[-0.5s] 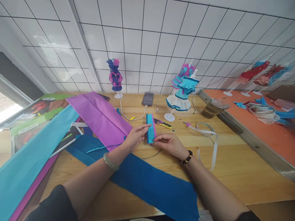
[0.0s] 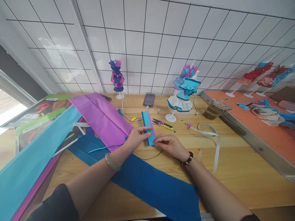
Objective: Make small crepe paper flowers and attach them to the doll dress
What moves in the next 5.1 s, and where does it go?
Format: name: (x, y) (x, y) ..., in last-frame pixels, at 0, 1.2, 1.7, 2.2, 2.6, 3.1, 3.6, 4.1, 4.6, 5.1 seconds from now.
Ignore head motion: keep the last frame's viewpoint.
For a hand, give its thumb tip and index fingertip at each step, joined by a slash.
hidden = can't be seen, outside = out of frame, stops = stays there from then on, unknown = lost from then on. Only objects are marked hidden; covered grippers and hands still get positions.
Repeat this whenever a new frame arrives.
turquoise crepe paper strip with pink edge: (148, 127) (145, 136) (149, 128) (151, 129) (149, 126) (150, 127) (150, 127) (150, 127) (151, 127) (152, 127)
left hand: (152, 134)/(153, 128) (140, 125)/(137, 116) (146, 126)/(137, 115) (151, 132)/(154, 127) (153, 136)/(153, 125) (154, 139)/(152, 123) (155, 139)/(152, 123) (155, 139)/(153, 124) (158, 139)/(155, 138) (155, 136)/(154, 136)
right hand: (156, 144)/(153, 145) (156, 150)/(154, 151) (162, 138)/(162, 135) (159, 143)/(157, 140) (158, 143)/(155, 140) (158, 142)/(156, 140) (159, 141)/(156, 140) (159, 139)/(157, 136) (159, 137)/(157, 134) (159, 137)/(158, 134)

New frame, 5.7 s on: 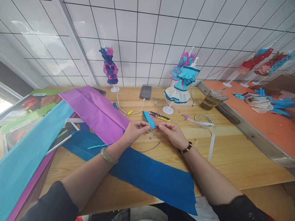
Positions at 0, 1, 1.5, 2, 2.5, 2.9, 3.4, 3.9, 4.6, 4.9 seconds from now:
turquoise crepe paper strip with pink edge: (149, 120) (142, 127) (151, 123) (152, 121) (155, 114) (144, 123) (145, 126) (148, 125) (152, 120) (152, 120)
left hand: (151, 127)/(151, 127) (145, 122)/(146, 113) (146, 123)/(147, 116) (144, 121)/(139, 110) (151, 126)/(150, 114) (146, 123)/(148, 117) (150, 127)/(151, 120) (149, 124)/(151, 116) (152, 130)/(152, 128) (152, 129)/(153, 128)
right hand: (159, 127)/(156, 126) (154, 140)/(151, 138) (163, 122)/(164, 118) (168, 119)/(168, 115) (163, 125)/(162, 123) (160, 129)/(157, 124) (153, 138)/(150, 133) (155, 134)/(152, 132) (157, 129)/(156, 127) (158, 129)/(156, 127)

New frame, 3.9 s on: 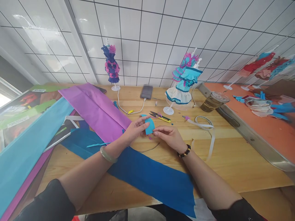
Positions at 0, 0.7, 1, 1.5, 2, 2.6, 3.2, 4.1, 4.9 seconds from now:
turquoise crepe paper strip with pink edge: (149, 125) (153, 120) stops
left hand: (149, 124)/(151, 116) (153, 130)/(152, 128) (153, 129)/(153, 128) (153, 129)/(149, 126) (152, 129)/(149, 125) (153, 129)/(149, 125) (151, 126)/(152, 126) (152, 128)/(150, 128) (150, 125)/(152, 123)
right hand: (156, 135)/(152, 132) (158, 129)/(157, 127) (158, 129)/(157, 127) (157, 130)/(157, 127) (157, 129)/(157, 127) (157, 129)/(158, 124) stops

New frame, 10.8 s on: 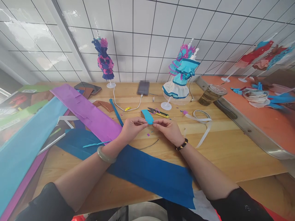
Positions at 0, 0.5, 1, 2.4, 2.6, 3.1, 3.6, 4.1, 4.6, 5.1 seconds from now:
left hand: (149, 124)/(148, 124) (149, 125)/(148, 123) (149, 125)/(149, 121) (147, 124)/(149, 123) (146, 125)/(148, 124) (147, 124)/(148, 123) (149, 125)/(148, 123) (149, 125)/(148, 124) (149, 125)/(148, 122) (149, 125)/(146, 117)

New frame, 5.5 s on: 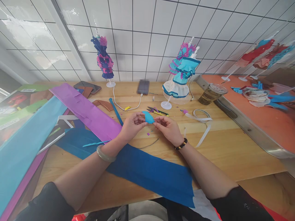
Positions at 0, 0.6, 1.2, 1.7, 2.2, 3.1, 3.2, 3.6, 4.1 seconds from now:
left hand: (148, 124)/(145, 116) (150, 125)/(147, 114) (149, 125)/(147, 114) (148, 124)/(147, 115) (148, 123)/(144, 116) (149, 125)/(145, 121) (149, 124)/(145, 121) (148, 124)/(149, 120) (147, 124)/(149, 121)

